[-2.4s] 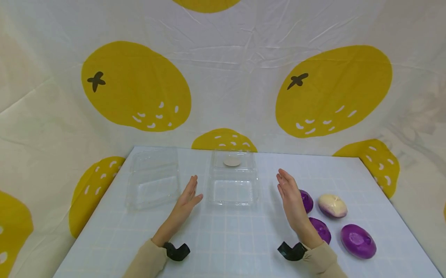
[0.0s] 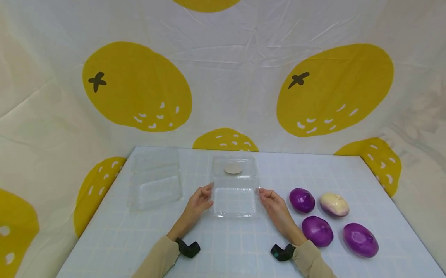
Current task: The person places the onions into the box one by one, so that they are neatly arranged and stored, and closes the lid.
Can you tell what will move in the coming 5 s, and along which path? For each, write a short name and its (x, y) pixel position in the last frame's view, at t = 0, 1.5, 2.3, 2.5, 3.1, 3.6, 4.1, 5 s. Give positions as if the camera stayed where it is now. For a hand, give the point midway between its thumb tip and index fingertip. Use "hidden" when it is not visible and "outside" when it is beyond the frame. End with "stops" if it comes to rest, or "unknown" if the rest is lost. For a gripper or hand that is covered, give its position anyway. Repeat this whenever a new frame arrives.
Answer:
left hand: (210, 202) (212, 197) (219, 208) stops
right hand: (261, 199) (265, 208) (264, 199) (266, 195) (297, 193) (318, 209) (314, 225) (310, 234)

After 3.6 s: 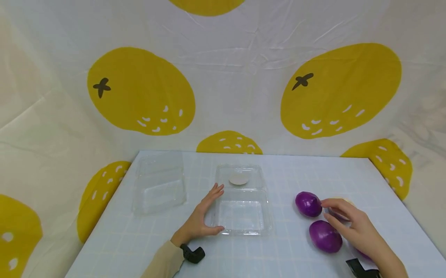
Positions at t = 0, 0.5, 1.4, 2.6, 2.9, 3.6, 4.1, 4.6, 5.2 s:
purple onion: (325, 236) (325, 236) (323, 236) (307, 220) (302, 216) (289, 204) (275, 196) (260, 192) (241, 201)
right hand: (325, 213) (321, 230) (317, 240) (304, 219) (299, 216) (286, 204) (272, 197) (256, 193) (236, 201)

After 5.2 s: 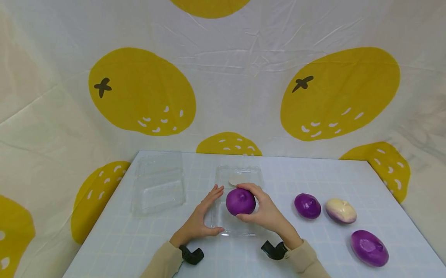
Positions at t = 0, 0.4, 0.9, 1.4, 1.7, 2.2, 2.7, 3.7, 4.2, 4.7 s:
purple onion: (240, 202) (235, 210) (232, 214) (232, 214) (233, 214) (230, 210) stops
right hand: (236, 202) (230, 210) (228, 216) (228, 215) (232, 216) (229, 212) (228, 209) (243, 198) (270, 188) (302, 183)

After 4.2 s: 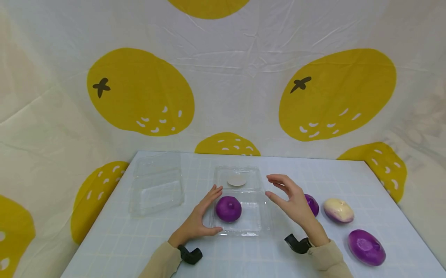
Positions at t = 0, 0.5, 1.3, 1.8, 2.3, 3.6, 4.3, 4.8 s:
purple onion: (307, 205) (307, 205) (307, 205) (305, 206) hidden (298, 197) (285, 198) (270, 204)
right hand: (268, 188) (299, 183) (307, 194) (304, 205) unknown

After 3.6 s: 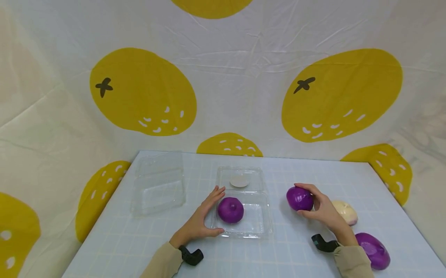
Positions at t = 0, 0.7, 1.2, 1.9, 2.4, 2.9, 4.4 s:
purple onion: (300, 199) (287, 200) (272, 206) (257, 215) (255, 218) stops
right hand: (298, 199) (285, 202) (270, 207) (252, 217) (249, 221) (249, 222) (254, 211)

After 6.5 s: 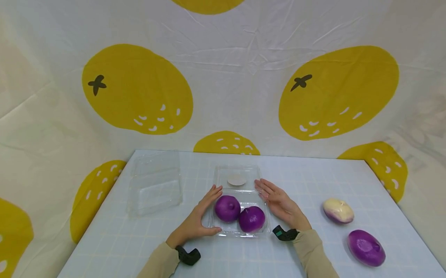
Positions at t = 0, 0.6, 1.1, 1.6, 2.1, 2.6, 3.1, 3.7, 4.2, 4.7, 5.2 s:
clear plastic clamshell box with oval label: (238, 204) (239, 201) (239, 199) (239, 198) (239, 199) (240, 202) (239, 209) (239, 210) stops
left hand: (220, 213) (220, 213) (219, 212) (216, 209) (215, 210) (215, 209) (215, 209) (215, 209) (208, 197) (210, 213) (212, 235)
right hand: (264, 189) (264, 188) (264, 186) (264, 185) (263, 187) (264, 192) (265, 196) (277, 194) (275, 206) (273, 217) (270, 239)

